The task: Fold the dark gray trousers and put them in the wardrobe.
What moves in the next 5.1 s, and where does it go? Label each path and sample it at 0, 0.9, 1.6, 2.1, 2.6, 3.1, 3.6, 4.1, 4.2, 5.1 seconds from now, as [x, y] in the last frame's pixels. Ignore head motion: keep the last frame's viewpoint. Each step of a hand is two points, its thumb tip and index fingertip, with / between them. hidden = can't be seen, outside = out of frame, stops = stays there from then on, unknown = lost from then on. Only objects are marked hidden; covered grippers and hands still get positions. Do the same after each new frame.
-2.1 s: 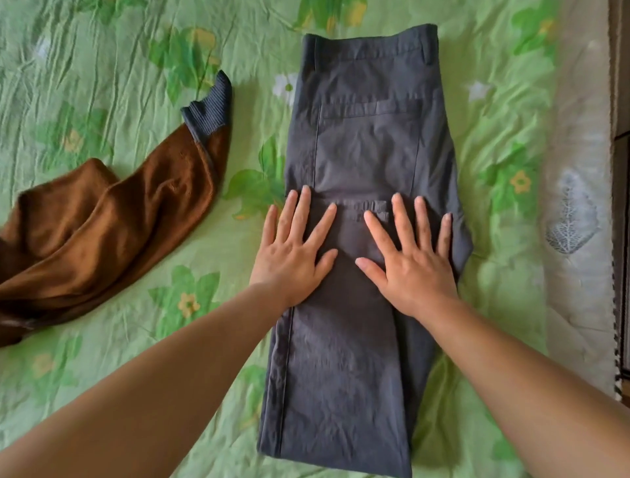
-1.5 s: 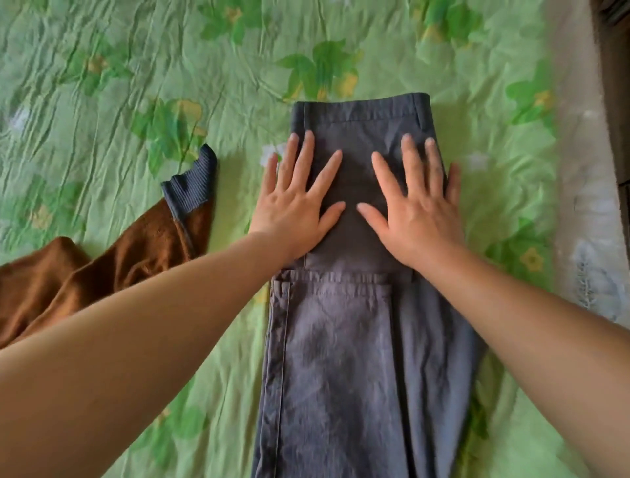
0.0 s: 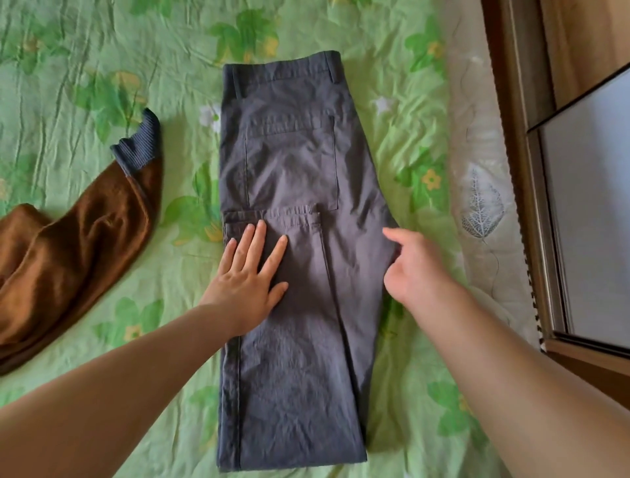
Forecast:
dark gray trousers: [300, 261] [299, 256] [301, 255] [292, 230] [299, 229] [296, 235] [299, 308] [302, 319] [300, 313] [303, 289]
left hand: [285, 279]/[279, 232] [285, 279]/[278, 235] [244, 237]/[239, 225] [232, 120]/[223, 115] [236, 335]/[239, 325] [243, 377]/[248, 369] [235, 434]/[240, 422] [243, 272]/[238, 258] [242, 252]/[234, 236] [265, 303]/[252, 260]
right hand: [378, 231]/[377, 227] [345, 238]/[352, 201] [300, 230]/[303, 230] [290, 99]/[300, 119] [329, 298]/[333, 292] [347, 359]/[359, 373] [336, 409]/[339, 396] [322, 266]/[325, 253] [323, 249]/[322, 243] [304, 309]/[309, 266]

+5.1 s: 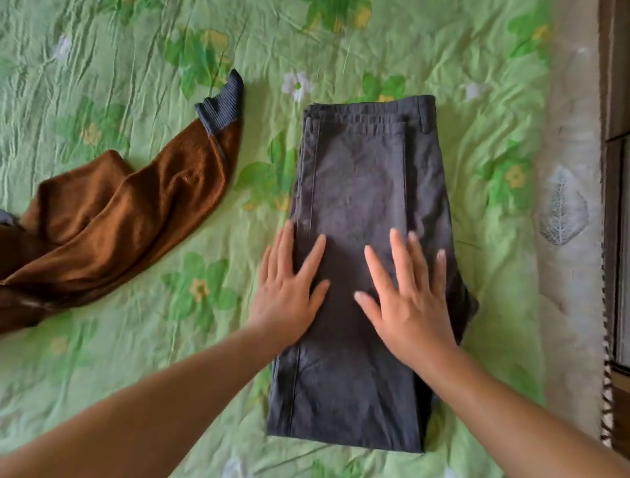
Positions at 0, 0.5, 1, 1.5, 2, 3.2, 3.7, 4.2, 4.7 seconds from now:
dark gray trousers: [364, 271] [364, 271] [364, 279] [372, 242] [375, 203] [369, 303] [360, 293] stops
left hand: [325, 279]/[319, 235] [297, 391]/[289, 339] [244, 398]/[287, 376] [288, 326]/[301, 310] [306, 240]/[313, 232] [283, 310]/[293, 290] [333, 332]/[325, 283] [337, 255]/[332, 210] [327, 333]/[318, 286]
right hand: [363, 291]/[374, 250] [387, 400]/[408, 358] [445, 432]/[399, 386] [437, 363]/[442, 359] [430, 251]/[413, 245] [438, 304]/[421, 291] [363, 314]/[384, 263] [360, 264]/[374, 217] [364, 350]/[373, 293]

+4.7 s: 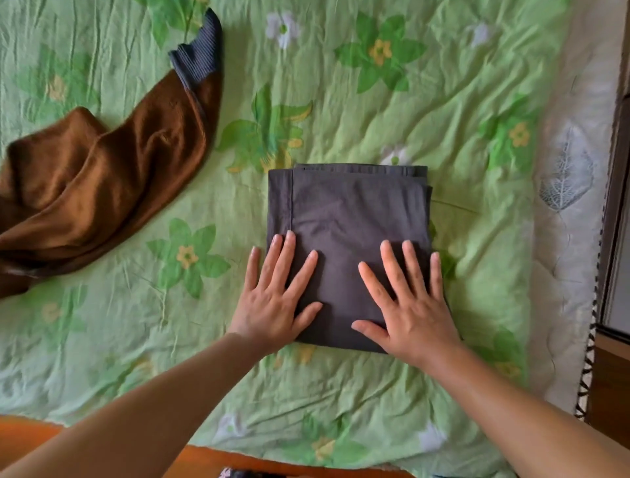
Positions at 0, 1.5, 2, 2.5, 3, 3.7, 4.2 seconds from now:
dark gray trousers: [349, 256] [375, 215] [367, 224] [367, 224] [363, 226] outside hidden
left hand: [317, 298]/[308, 251] [289, 294]/[307, 262] [342, 245]/[332, 197] [337, 185]/[331, 139] [310, 228]/[301, 182] outside/[543, 117] unknown
right hand: [353, 314]/[364, 259] [422, 294]/[414, 280] [346, 257]/[366, 207] [378, 189]/[401, 142] [398, 234]/[413, 200] unknown

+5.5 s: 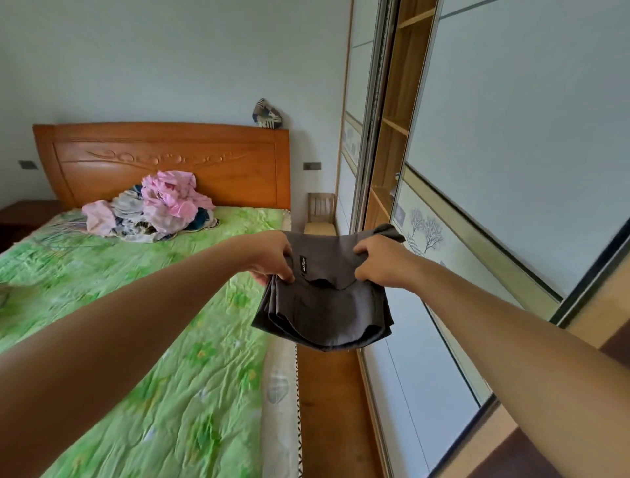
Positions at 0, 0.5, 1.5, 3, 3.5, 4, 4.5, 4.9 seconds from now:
dark gray trousers: [325, 288] [322, 210] [329, 135] [417, 123] [418, 126] [423, 130] [417, 123] [413, 119]
left hand: [290, 278]/[290, 265] [299, 201]/[298, 196] [312, 126]/[312, 128] [408, 114]/[413, 118] [425, 116]/[431, 115] [426, 120]/[433, 118] [414, 119]/[420, 118] [413, 117]/[416, 119]
right hand: [359, 275]/[361, 260] [343, 198]/[345, 194] [344, 124]/[343, 125] [428, 122]/[436, 121] [424, 107]/[444, 111] [420, 119]/[443, 122] [416, 119]/[425, 125] [414, 117]/[427, 121]

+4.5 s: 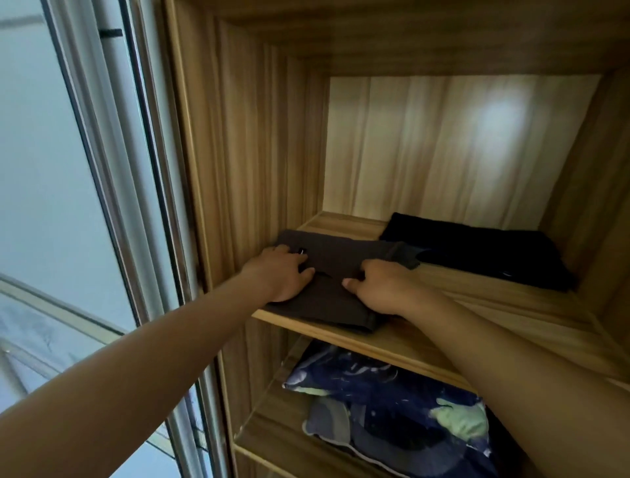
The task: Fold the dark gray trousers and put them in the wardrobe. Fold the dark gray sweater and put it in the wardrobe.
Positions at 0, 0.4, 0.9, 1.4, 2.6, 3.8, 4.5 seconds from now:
dark gray trousers: [333, 278] [330, 276] [300, 265] hidden hidden hidden hidden
left hand: [314, 268]/[304, 253] [310, 266]/[298, 260] [400, 306]/[401, 289] outside unknown
right hand: [342, 278]/[359, 279] [342, 276]/[360, 269] [448, 346]/[484, 336] unknown

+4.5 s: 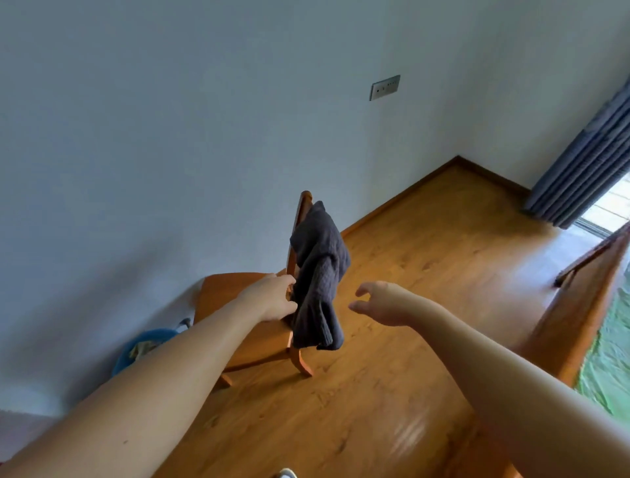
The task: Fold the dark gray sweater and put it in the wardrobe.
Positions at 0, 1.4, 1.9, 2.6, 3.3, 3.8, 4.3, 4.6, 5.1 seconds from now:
dark gray knit sweater: [319, 271] [335, 254] [359, 229] outside outside outside outside outside hidden
left hand: [297, 303]/[296, 276] [325, 224]/[336, 208] [408, 210]/[430, 199] outside outside outside outside unknown
right hand: [349, 304]/[356, 293] [362, 234]/[355, 224] [447, 215]/[455, 191] outside outside unknown

